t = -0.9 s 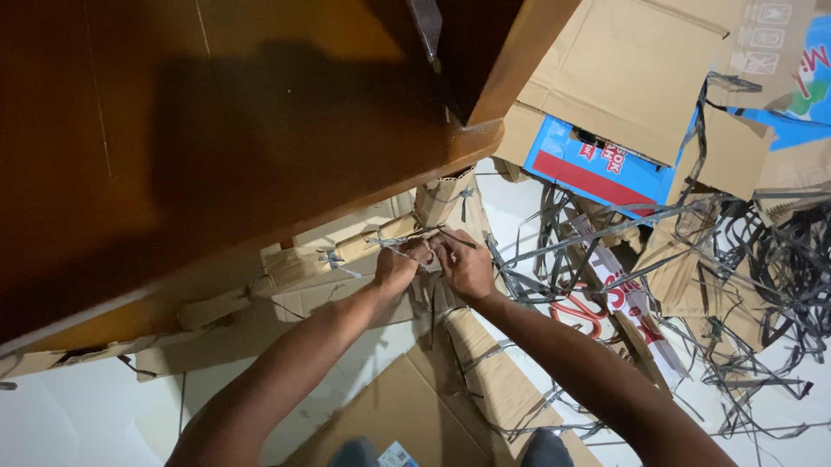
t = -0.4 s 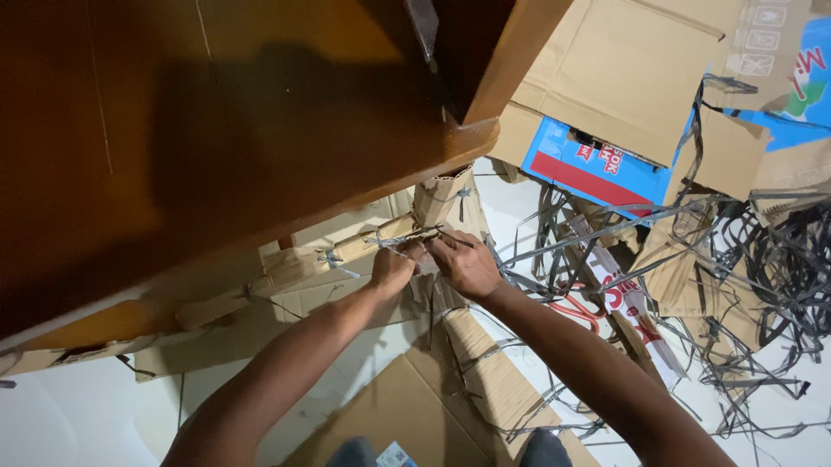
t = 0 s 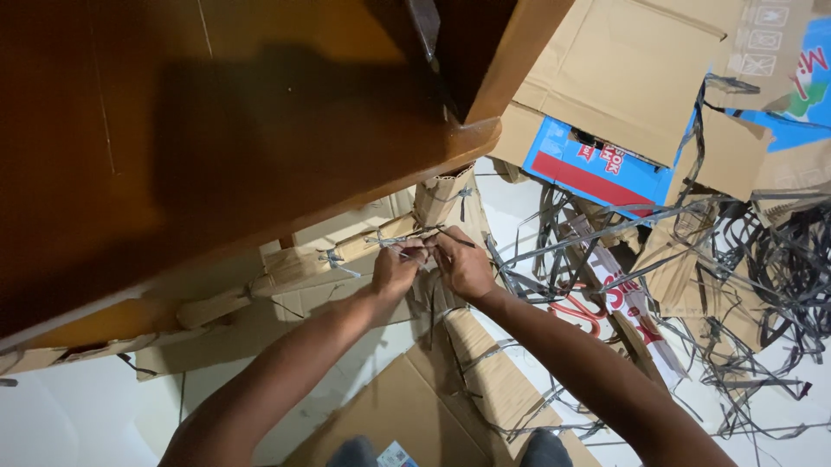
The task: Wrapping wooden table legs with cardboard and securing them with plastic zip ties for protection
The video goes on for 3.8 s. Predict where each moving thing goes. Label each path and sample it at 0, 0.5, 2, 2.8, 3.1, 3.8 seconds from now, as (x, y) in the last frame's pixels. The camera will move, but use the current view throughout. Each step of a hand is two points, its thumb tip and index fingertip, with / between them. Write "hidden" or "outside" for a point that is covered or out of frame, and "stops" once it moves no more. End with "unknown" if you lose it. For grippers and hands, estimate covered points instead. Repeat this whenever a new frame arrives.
left hand: (426, 256)/(425, 249) (420, 257)/(415, 263) (439, 246)/(435, 258) (415, 261)/(416, 259) (399, 275)/(402, 271) (350, 275)/(325, 249)
right hand: (432, 250)/(434, 248) (430, 250)/(434, 249) (437, 257)/(443, 261) (453, 241)/(453, 238) (473, 195)/(474, 184) (414, 194)/(449, 170)

